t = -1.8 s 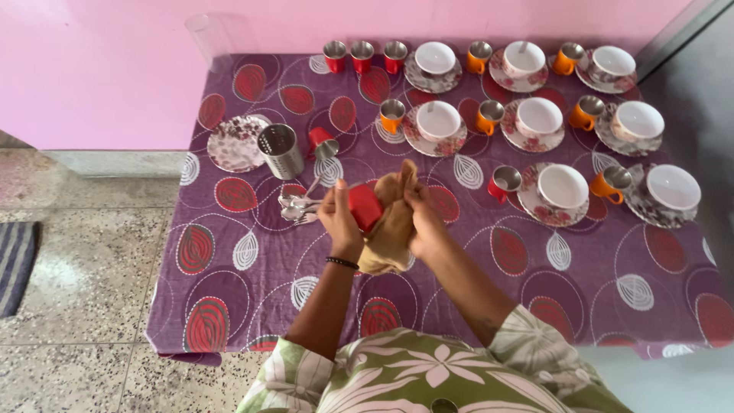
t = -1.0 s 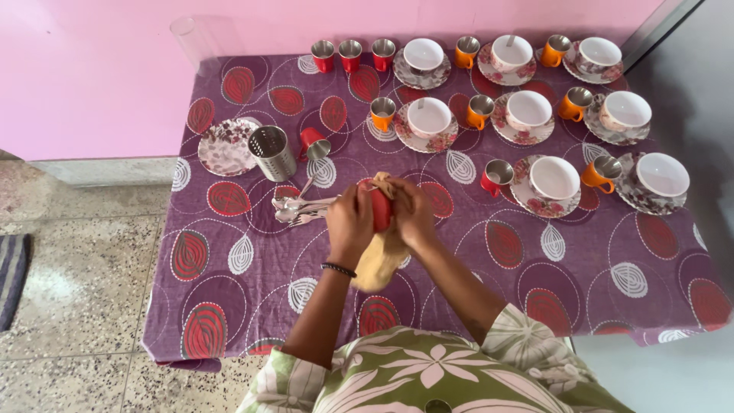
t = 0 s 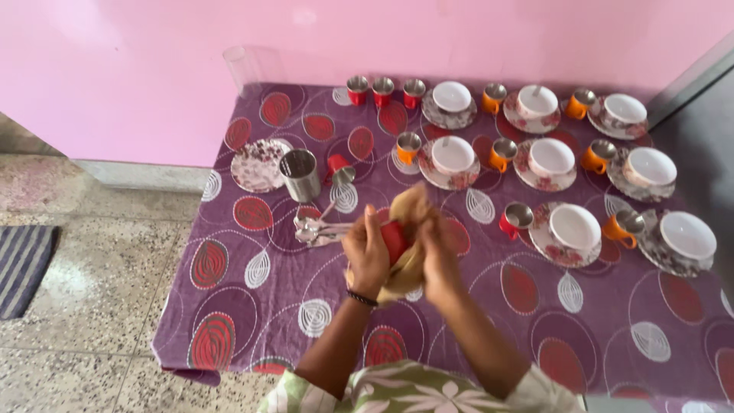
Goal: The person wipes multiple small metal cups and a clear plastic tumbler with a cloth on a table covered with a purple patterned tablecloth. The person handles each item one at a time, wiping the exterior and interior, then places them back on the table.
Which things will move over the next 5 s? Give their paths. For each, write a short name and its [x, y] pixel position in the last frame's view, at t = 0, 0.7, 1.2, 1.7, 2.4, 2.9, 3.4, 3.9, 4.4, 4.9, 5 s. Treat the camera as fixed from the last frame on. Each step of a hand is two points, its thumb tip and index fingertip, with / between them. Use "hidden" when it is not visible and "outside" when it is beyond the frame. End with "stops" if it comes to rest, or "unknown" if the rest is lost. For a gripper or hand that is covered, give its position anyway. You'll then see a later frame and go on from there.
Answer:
red metal cup with handle: [392, 239] [384, 242] [398, 249] [403, 255] [386, 245] [395, 229] [374, 226] [377, 241] [383, 255] [363, 241] [355, 236]
tan cloth: [405, 255] [391, 274] [406, 275] [404, 293] [390, 287] [408, 279] [419, 265] [381, 277] [388, 314] [388, 282] [405, 259]
left hand: [368, 208]/[386, 223] [364, 206]/[376, 227] [387, 220]/[384, 242] [403, 227]/[394, 235] [374, 218]/[382, 224] [364, 216]/[376, 211] [350, 208]/[362, 211] [358, 224]/[375, 231] [374, 226]/[372, 234] [352, 218]/[358, 218] [340, 220]/[352, 221]
right hand: [430, 220]/[419, 205] [399, 241]/[395, 212] [416, 221]/[405, 211] [414, 227]/[406, 223] [415, 229]/[408, 215] [419, 228]/[425, 209] [434, 227]/[433, 213] [381, 279]/[376, 262] [377, 280]/[384, 264] [401, 246]/[392, 242] [415, 239]/[411, 228]

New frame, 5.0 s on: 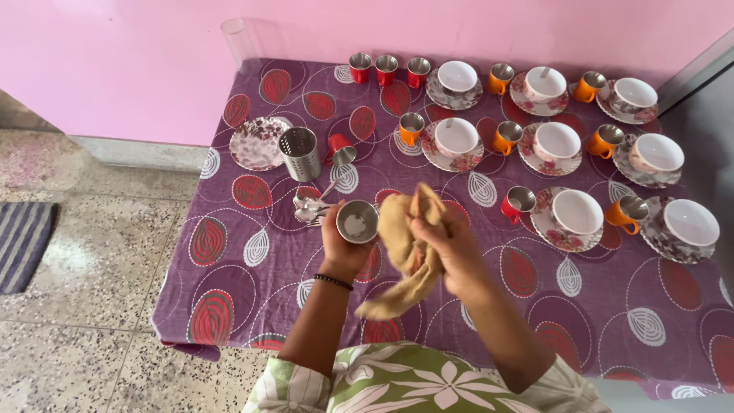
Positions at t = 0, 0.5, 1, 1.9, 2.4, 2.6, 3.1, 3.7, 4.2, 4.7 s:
red metal cup with handle: [357, 223] [376, 233] [380, 250] [383, 236] [376, 233] [373, 229] [372, 233] [380, 242] [380, 239] [383, 234]
tan cloth: [407, 247] [404, 272] [398, 277] [382, 292] [438, 243] [386, 283] [425, 258] [430, 243] [410, 244] [417, 240]
left hand: [341, 206]/[354, 207] [361, 206]/[370, 212] [366, 219]/[375, 233] [362, 212]/[378, 220] [360, 203]/[362, 218] [356, 202]/[369, 212] [355, 211]/[372, 212] [368, 221]/[388, 225] [367, 216]/[387, 220] [367, 214]/[381, 218]
right hand: [418, 226]/[414, 215] [403, 252]/[395, 235] [390, 283]/[394, 273] [390, 265]/[380, 253] [389, 255]/[378, 243] [389, 253]/[376, 242] [447, 216]/[441, 215] [433, 241]/[425, 214] [415, 244]/[400, 220] [428, 237]/[408, 212]

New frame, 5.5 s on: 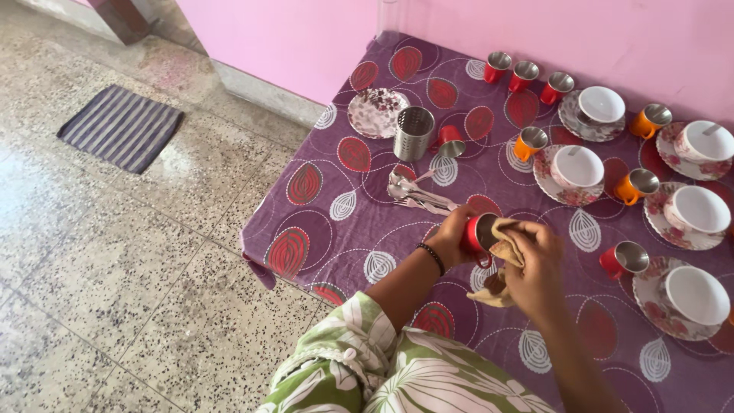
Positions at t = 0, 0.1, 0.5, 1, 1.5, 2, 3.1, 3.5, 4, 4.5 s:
red metal cup with handle: [482, 233] [482, 229] [481, 232] [488, 242] [467, 238] [464, 245] [460, 238] [485, 246] [469, 260] [473, 247]
tan cloth: [501, 258] [501, 269] [520, 282] [494, 298] [483, 275] [467, 312] [461, 303] [466, 304] [503, 323] [480, 298]
left hand: [477, 210]/[490, 219] [472, 207]/[485, 216] [465, 206]/[481, 216] [477, 216]/[486, 230] [470, 215]/[479, 229] [462, 218]/[462, 234] [457, 212]/[465, 224] [482, 226]/[491, 232] [478, 239]/[477, 248] [475, 220]/[479, 225]
right hand: [511, 259]/[507, 232] [508, 262]/[499, 239] [541, 256]/[544, 235] [509, 243]/[511, 236] [479, 266]/[479, 252] [478, 252]/[473, 251] [466, 266]/[476, 250] [482, 251]/[483, 245] [482, 293]/[477, 273] [496, 267]/[500, 243]

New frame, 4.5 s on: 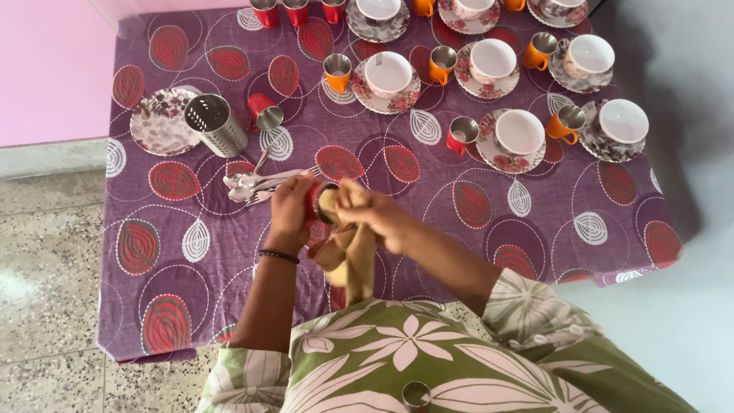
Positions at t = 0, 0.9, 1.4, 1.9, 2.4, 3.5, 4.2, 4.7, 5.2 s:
red metal cup with handle: [322, 203] [327, 208] [328, 211] [321, 194] [318, 204] [310, 218] [327, 220] [321, 210] [327, 210]
tan cloth: [349, 247] [335, 240] [386, 205] [342, 260] [373, 217] [343, 252] [384, 214] [358, 252] [339, 249]
left hand: [308, 179]/[315, 181] [314, 183]/[320, 191] [323, 179]/[330, 189] [308, 165]/[316, 174] [303, 176]/[312, 186] [292, 192]/[305, 198] [312, 191]/[320, 201] [292, 185]/[304, 191] [305, 184]/[315, 191]
right hand: [343, 212]/[338, 188] [338, 237]/[323, 219] [354, 235]/[341, 225] [336, 226]/[327, 216] [338, 236]/[327, 217] [333, 226]/[328, 216] [348, 236]/[341, 227] [362, 213]/[354, 203] [337, 227]/[329, 218]

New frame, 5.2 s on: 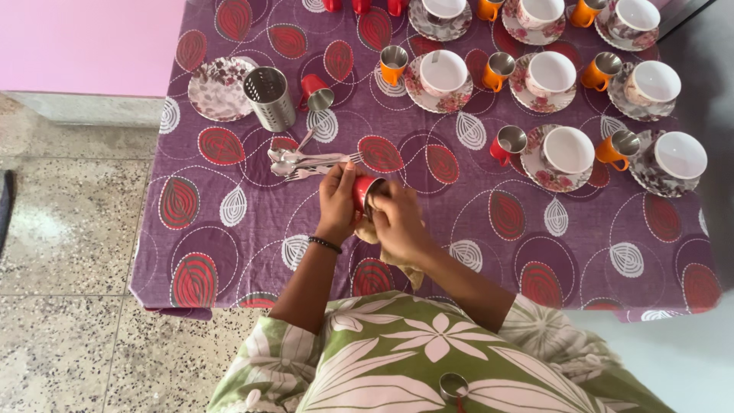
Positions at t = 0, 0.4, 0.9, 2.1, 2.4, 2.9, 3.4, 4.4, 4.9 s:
red metal cup with handle: [367, 195] [362, 206] [363, 193] [370, 192] [368, 183] [352, 194] [328, 198] [318, 200] [307, 192]
tan cloth: [374, 234] [420, 212] [390, 232] [385, 228] [383, 217] [396, 230] [405, 221] [417, 185] [326, 272]
left hand: [349, 165]/[358, 175] [355, 179]/[360, 188] [341, 164]/[347, 165] [346, 161]/[356, 170] [347, 151]/[356, 161] [328, 171]/[339, 177] [305, 177]/[312, 179] [292, 179]/[298, 180] [280, 165]/[289, 166]
right hand: [375, 213]/[369, 203] [386, 224]/[380, 213] [411, 198]/[403, 193] [393, 218]/[374, 201] [389, 208]/[372, 194] [403, 201]/[391, 192] [419, 205]/[412, 193] [417, 165]/[417, 152] [323, 242]/[306, 228]

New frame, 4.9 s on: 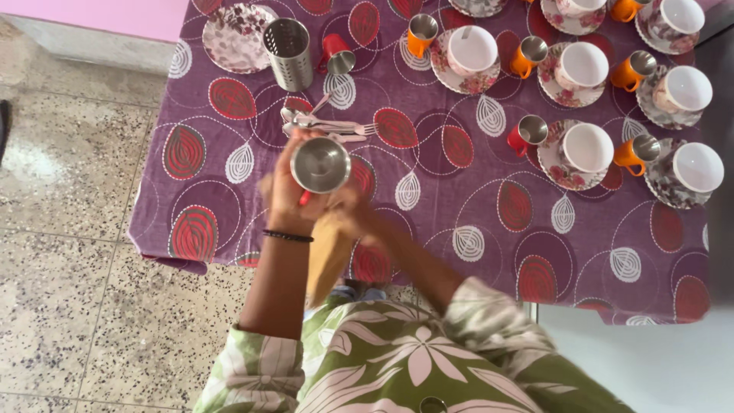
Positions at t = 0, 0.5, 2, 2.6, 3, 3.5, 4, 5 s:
red metal cup with handle: [320, 166] [283, 165] [252, 155] [313, 167] [348, 170] [375, 181] [374, 169] [393, 173]
tan cloth: [328, 250] [361, 208] [401, 200] [428, 183] [402, 201] [386, 195] [380, 216] [385, 237]
left hand: [295, 135]/[304, 137] [258, 141]/[272, 137] [237, 140]/[253, 130] [286, 133]/[298, 135] [323, 135]/[331, 142] [367, 147]/[368, 157] [364, 141]/[359, 151] [377, 144]/[380, 156]
right hand: [328, 220]/[312, 204] [359, 224]/[353, 201] [389, 217]/[378, 212] [439, 160]/[434, 163] [426, 189]/[421, 173] [382, 213]/[381, 210] [386, 188]/[376, 169] [397, 198]/[394, 174]

